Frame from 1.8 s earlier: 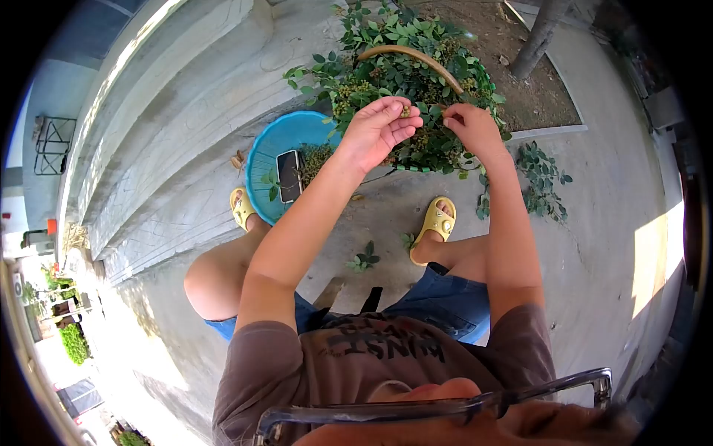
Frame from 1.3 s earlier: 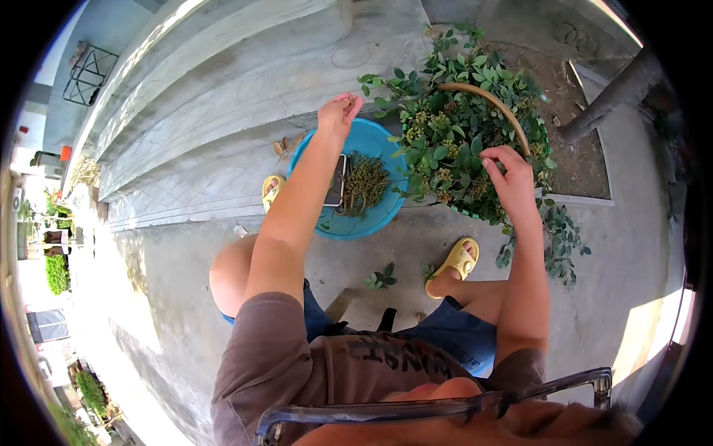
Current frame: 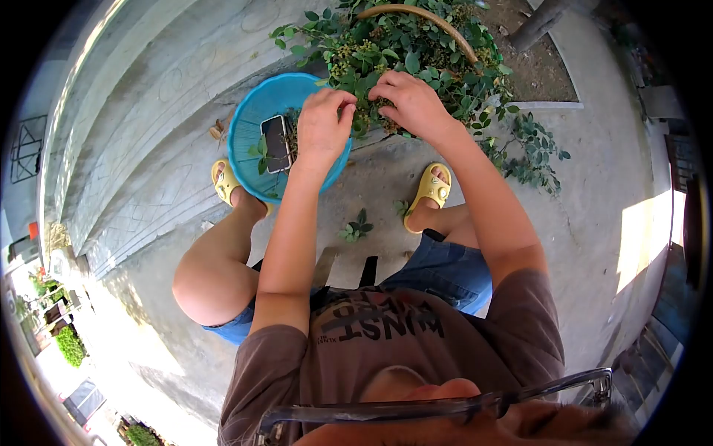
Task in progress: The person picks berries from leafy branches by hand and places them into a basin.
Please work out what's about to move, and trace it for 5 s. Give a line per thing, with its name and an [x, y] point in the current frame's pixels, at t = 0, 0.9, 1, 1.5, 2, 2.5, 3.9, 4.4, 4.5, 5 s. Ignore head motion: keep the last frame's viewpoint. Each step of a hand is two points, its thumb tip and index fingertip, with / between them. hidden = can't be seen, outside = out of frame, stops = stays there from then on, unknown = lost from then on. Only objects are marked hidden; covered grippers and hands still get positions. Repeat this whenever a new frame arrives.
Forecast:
leafy branch with berries: [362, 91] [364, 100] [364, 100] [365, 98] [369, 97] [371, 94] [387, 102] [387, 100] [387, 101] [399, 102]
left hand: [351, 107]/[351, 101] [340, 122]/[338, 114] [339, 122]/[337, 115] [337, 118]/[335, 117] [338, 120]/[336, 119] [335, 121]/[334, 121] [348, 130]/[342, 129] [352, 137]/[342, 136] [351, 138]/[344, 137] [357, 147]/[350, 146]
right hand: [386, 109]/[376, 92] [396, 108]/[391, 101] [396, 108]/[393, 101] [396, 103]/[393, 98] [401, 104]/[400, 101] [404, 81]/[401, 80] [376, 152]/[363, 139] [379, 132]/[375, 125] [380, 131]/[378, 125] [382, 139]/[381, 138]

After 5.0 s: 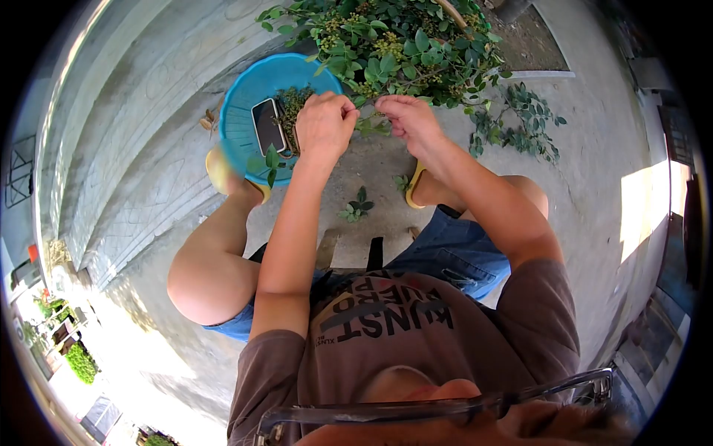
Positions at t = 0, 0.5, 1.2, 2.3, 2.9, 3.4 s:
left hand: [354, 113]/[346, 112] [358, 116]/[350, 116] [356, 114]/[349, 114] [356, 119]/[346, 117] [357, 103]/[346, 99] [403, 65]/[401, 52]
right hand: [379, 103]/[377, 103] [377, 107]/[375, 106] [376, 109]/[375, 108] [308, 88]/[304, 71] [417, 65]/[417, 57] [421, 61]/[421, 59]

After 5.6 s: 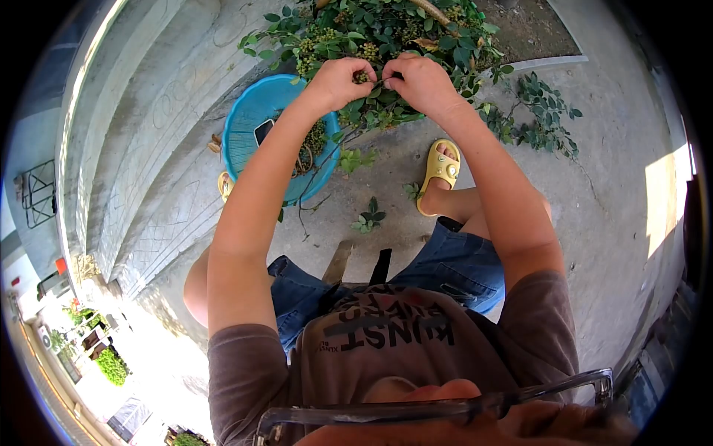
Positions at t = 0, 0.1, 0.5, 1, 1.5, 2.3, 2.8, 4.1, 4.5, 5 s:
handful of green berries: [361, 77] [359, 77] [357, 76] [353, 74] [355, 76] [351, 74] [347, 72] [342, 67] [350, 64] [338, 62]
left hand: [373, 88]/[370, 80] [371, 87]/[369, 79] [370, 83]/[366, 76] [365, 80]/[369, 77] [362, 84]/[365, 78] [360, 78]/[358, 72] [353, 76]/[357, 73] [358, 72]/[356, 65] [365, 69]/[361, 64] [361, 63]/[361, 60]

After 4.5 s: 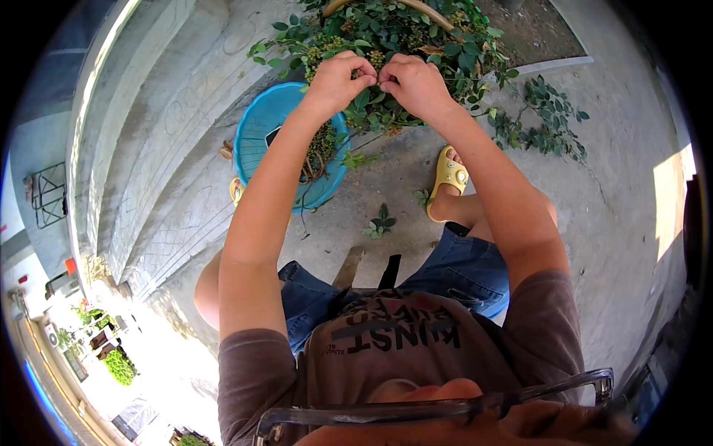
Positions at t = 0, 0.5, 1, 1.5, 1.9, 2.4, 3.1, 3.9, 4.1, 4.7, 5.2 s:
leafy branch with berries: [381, 95] [379, 94] [379, 96] [373, 92] [371, 94] [372, 85] outside [393, 59] [382, 67] [353, 76] [336, 92]
left hand: [373, 78]/[369, 73] [369, 73]/[368, 69] [374, 87]/[369, 81] [305, 113]/[305, 105] [292, 104]/[289, 101] [305, 104]/[303, 94] [307, 143]/[308, 129] [347, 151]/[344, 148] [345, 159]/[350, 164] [311, 154]/[329, 159] [296, 160]/[297, 159]
right hand: [386, 84]/[387, 83] [386, 84]/[388, 80] [384, 83]/[387, 82] [392, 77]/[393, 73] [396, 101]/[393, 95] [396, 88]/[397, 85] [553, 2]/outside [454, 13]/[444, 11] [435, 16]/[428, 16] [416, 35]/[409, 32] [391, 129]/[398, 129]

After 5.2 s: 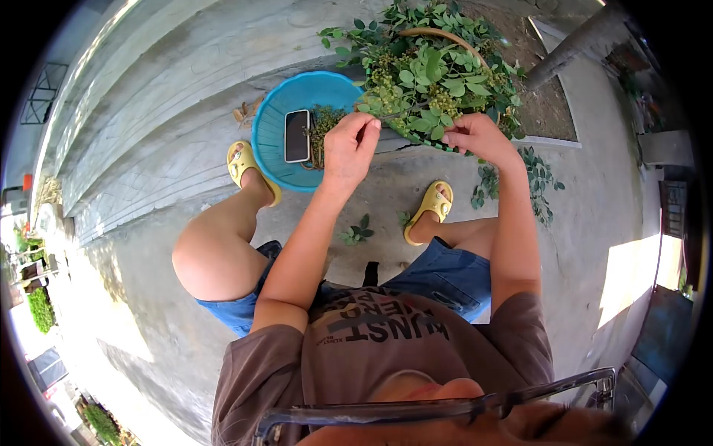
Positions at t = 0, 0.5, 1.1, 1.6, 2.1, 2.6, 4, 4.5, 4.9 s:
leafy branch with berries: [426, 91] [437, 89] [448, 94] [444, 89] [436, 83] [427, 89] [430, 92] [438, 97] [442, 97]
small green berry cluster: hidden hidden hidden hidden hidden [465, 97] [442, 134] [461, 132] [455, 134]
left hand: [376, 124]/[374, 124] [400, 137]/[394, 135] [403, 139]/[397, 139] [401, 128]/[394, 130] [396, 123]/[391, 125] [389, 123]/[383, 129] [388, 122]/[396, 126] [402, 128]/[407, 141] [410, 133]/[412, 146]
right hand: [445, 136]/[448, 138] [425, 118]/[422, 106] [425, 122]/[428, 118] [419, 111]/[421, 107] [423, 94]/[423, 91] [474, 83]/[469, 80] [450, 128]/[436, 112] [434, 129]/[443, 119] [435, 131]/[439, 124]

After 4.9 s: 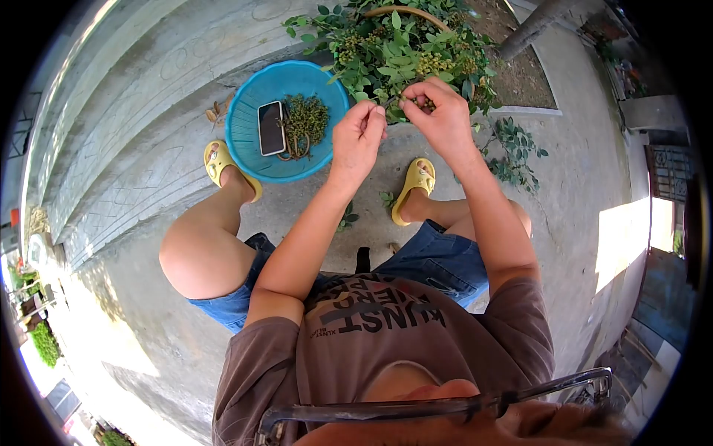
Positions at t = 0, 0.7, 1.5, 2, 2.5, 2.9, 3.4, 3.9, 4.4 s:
leafy branch with berries: [410, 69] [408, 69] [403, 77] [404, 79] [407, 82] [409, 79] [411, 77] [404, 78] [426, 70]
small green berry cluster: [427, 105] [403, 109] hidden hidden hidden hidden hidden hidden hidden
left hand: [380, 108]/[384, 122] [372, 110]/[376, 124] [365, 119]/[372, 130] [371, 123]/[375, 136] [368, 117]/[367, 133] [371, 117]/[370, 134] [373, 119]/[376, 135] [370, 117]/[371, 132] [388, 134]/[390, 149]
right hand: [406, 104]/[410, 96] [399, 102]/[402, 100] [303, 92]/[288, 71] [423, 79]/[427, 74] [421, 88]/[430, 78] [434, 82]/[437, 79] [351, 67]/[346, 44] [422, 93]/[419, 94] [439, 84]/[437, 81]

